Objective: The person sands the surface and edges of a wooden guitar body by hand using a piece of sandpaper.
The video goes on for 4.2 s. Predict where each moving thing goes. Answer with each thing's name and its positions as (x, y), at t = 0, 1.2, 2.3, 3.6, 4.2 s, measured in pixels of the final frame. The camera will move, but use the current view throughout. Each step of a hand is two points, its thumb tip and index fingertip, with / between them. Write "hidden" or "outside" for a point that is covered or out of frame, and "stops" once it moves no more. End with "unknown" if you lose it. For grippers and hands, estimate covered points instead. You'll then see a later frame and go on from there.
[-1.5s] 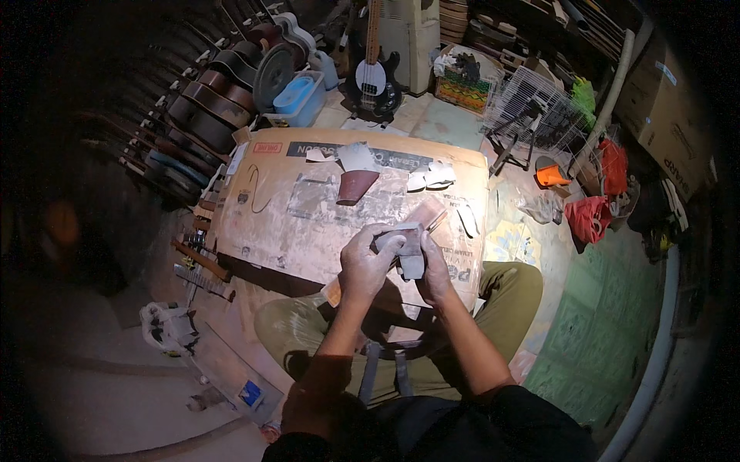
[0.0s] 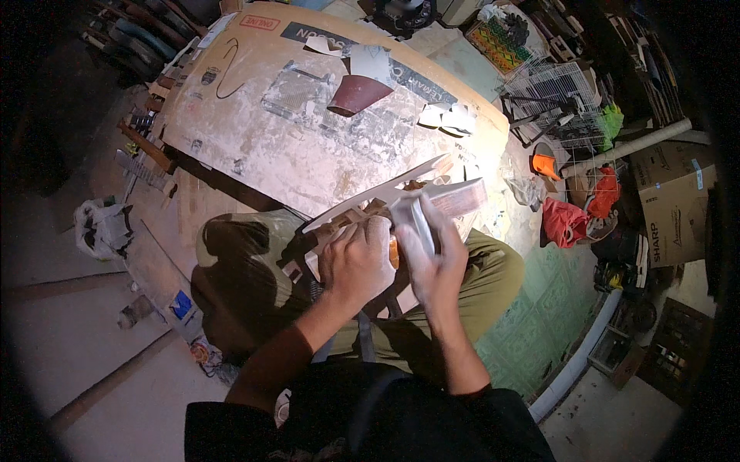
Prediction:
wooden guitar body: (387, 210) (399, 221) (394, 216) (392, 210) (398, 210)
gray sandpaper sheet: (414, 222) (420, 239) (422, 238) (417, 223) (412, 255)
small gray sanding block: (409, 210) (417, 228) (419, 228) (415, 212) (409, 246)
left hand: (384, 240)/(382, 227) (388, 256)/(390, 227) (381, 252)/(370, 224) (380, 245)/(366, 207) (365, 230)/(356, 211)
right hand: (405, 234)/(421, 208) (408, 250)/(428, 225) (411, 247)/(431, 223) (404, 238)/(427, 212) (398, 260)/(417, 232)

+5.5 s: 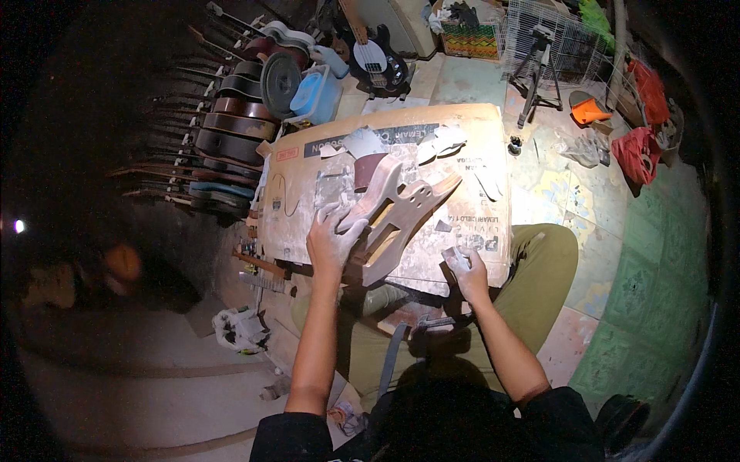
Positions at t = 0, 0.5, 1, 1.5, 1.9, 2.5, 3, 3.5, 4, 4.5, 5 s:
wooden guitar body: (390, 217) (390, 221) (396, 222) (393, 237) (389, 241) (387, 243) (394, 237) (405, 227) (403, 223) (407, 226) (408, 228)
gray sandpaper sheet: (458, 259) (451, 261) (428, 220) (447, 198) (445, 218) (436, 225) (480, 167) (463, 232) (453, 224) (461, 234) (458, 235)
small gray sanding block: (453, 254) (446, 256) hidden hidden hidden hidden (468, 165) (460, 228) (448, 223) (444, 230) (445, 235)
left hand: (360, 222)/(345, 209) (360, 232)/(343, 216) (393, 248)/(373, 232) (408, 268)/(394, 238) (401, 265)/(399, 240) (397, 262)/(398, 244) (400, 261)/(393, 237) (409, 258)/(384, 239) (401, 255)/(376, 238) (407, 258)/(382, 241) (417, 263)/(393, 246)
right hand: (448, 260)/(457, 250) (442, 261)/(452, 250) (426, 234)/(417, 219) (451, 219)/(438, 207) (450, 219)/(442, 206) (447, 223)/(435, 223) (474, 174)/(475, 156) (457, 235)/(463, 228) (453, 228)/(463, 223) (462, 215)/(458, 226) (455, 223)/(457, 222)

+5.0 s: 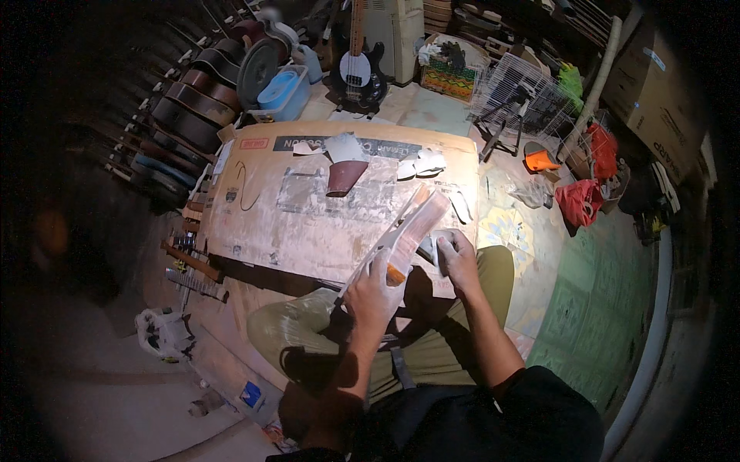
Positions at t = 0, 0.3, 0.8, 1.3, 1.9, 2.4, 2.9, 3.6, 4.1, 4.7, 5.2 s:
wooden guitar body: (399, 237) (404, 240) (402, 242) (401, 242) (392, 250) (387, 254) (391, 255) (387, 253) (389, 254) (398, 255) (397, 251)
gray sandpaper sheet: (439, 249) (438, 238) (438, 242) (442, 245) (451, 246) (450, 242) (451, 237) (448, 230) (445, 232) (473, 209) (461, 217)
left hand: (402, 271)/(382, 253) (404, 277)/(384, 256) (404, 277)/(386, 255) (403, 283)/(391, 256) (406, 288)/(403, 254) (397, 281)/(404, 250) (404, 283)/(415, 260) (402, 281)/(412, 256) (399, 280)/(408, 256) (399, 284)/(412, 261) (396, 285)/(406, 260)
right hand: (439, 238)/(439, 238) (426, 235)/(437, 239) (421, 240)/(434, 245) (436, 230)/(448, 239) (431, 244)/(443, 251) (434, 237)/(448, 244) (440, 230)/(454, 239) (431, 229)/(449, 232) (433, 223)/(449, 229) (462, 202)/(474, 214) (450, 207)/(468, 216)

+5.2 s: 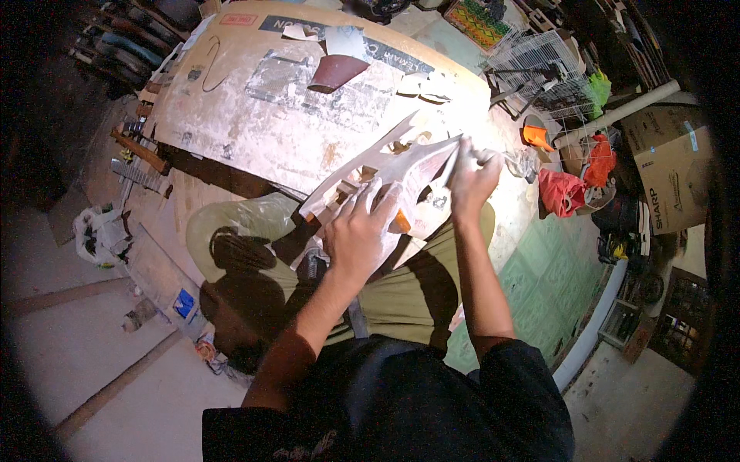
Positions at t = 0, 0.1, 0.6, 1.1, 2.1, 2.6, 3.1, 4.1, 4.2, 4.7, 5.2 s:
wooden guitar body: (384, 173) (382, 173) (379, 169) (390, 171) (397, 155) stops
gray sandpaper sheet: (465, 159) (445, 166) (441, 165) (449, 166) (425, 163) (427, 166) (429, 165) (424, 175) (422, 172) (424, 174) (408, 186)
left hand: (372, 213)/(392, 187) (371, 211)/(391, 185) (372, 208)/(390, 181) (383, 217)/(386, 181) (385, 197)/(366, 162) (388, 200)/(368, 168) (385, 198)/(367, 164) (384, 203)/(370, 168) (383, 201)/(366, 167) (387, 198)/(366, 165) (379, 204)/(364, 169)
right hand: (457, 144)/(472, 161) (444, 151)/(461, 165) (441, 144)/(458, 159) (449, 147)/(463, 163) (422, 148)/(431, 163) (420, 156)/(429, 172) stops

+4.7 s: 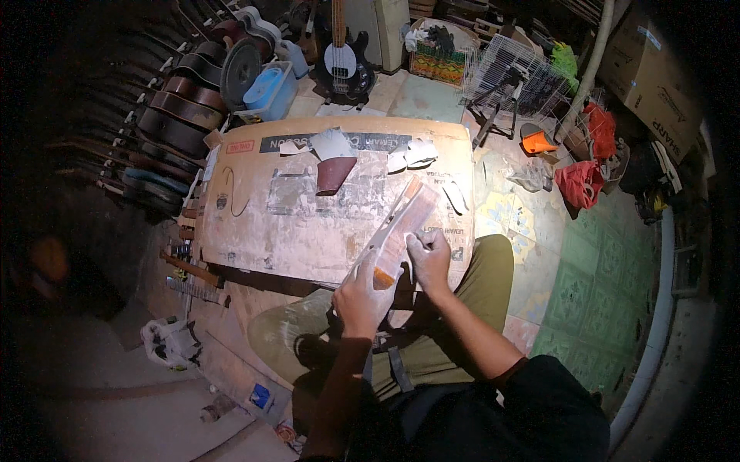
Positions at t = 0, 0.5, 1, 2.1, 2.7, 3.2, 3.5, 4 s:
wooden guitar body: (392, 232) (393, 234) (393, 236) (354, 227) (367, 228) (348, 247) (330, 245) (347, 253)
gray sandpaper sheet: (423, 238) (414, 253) (417, 245) (405, 272) (395, 283) (395, 269) (420, 252) (417, 246)
left hand: (396, 271)/(369, 250) (393, 277)/(370, 254) (396, 277)/(370, 257) (319, 225)/(315, 214) (378, 207)/(365, 192) (331, 196)/(322, 190) (298, 212)/(279, 213) (347, 259)/(322, 248)
right hand: (414, 227)/(424, 239) (416, 227)/(426, 239) (420, 223)/(429, 232) (399, 258)/(405, 262) (385, 263)/(391, 266) (392, 256)/(393, 261) (419, 246)/(427, 243) (411, 264)/(413, 243)

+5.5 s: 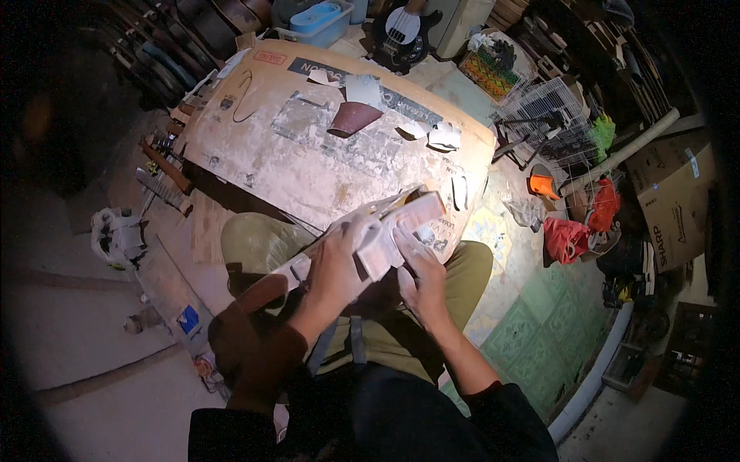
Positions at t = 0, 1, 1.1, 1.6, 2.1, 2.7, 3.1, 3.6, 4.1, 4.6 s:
gray sandpaper sheet: (405, 240) (405, 230) (408, 236) (404, 245) (398, 235) (439, 255) (445, 269) (433, 244) (435, 241) (432, 248)
left hand: (380, 254)/(368, 223) (379, 258)/(368, 232) (375, 255)/(367, 230) (369, 255)/(361, 229) (376, 255)/(363, 229) (378, 244)/(360, 214) (381, 249)/(362, 219) (380, 265)/(371, 230) (381, 272)/(376, 240) (383, 276)/(381, 248)
right hand: (404, 265)/(398, 226) (404, 266)/(397, 224) (406, 264)/(397, 225) (407, 270)/(394, 229) (409, 270)/(394, 226) (440, 279)/(435, 261) (450, 273)/(451, 260) (420, 243)/(427, 243) (410, 238)/(422, 253) (409, 243)/(422, 257)

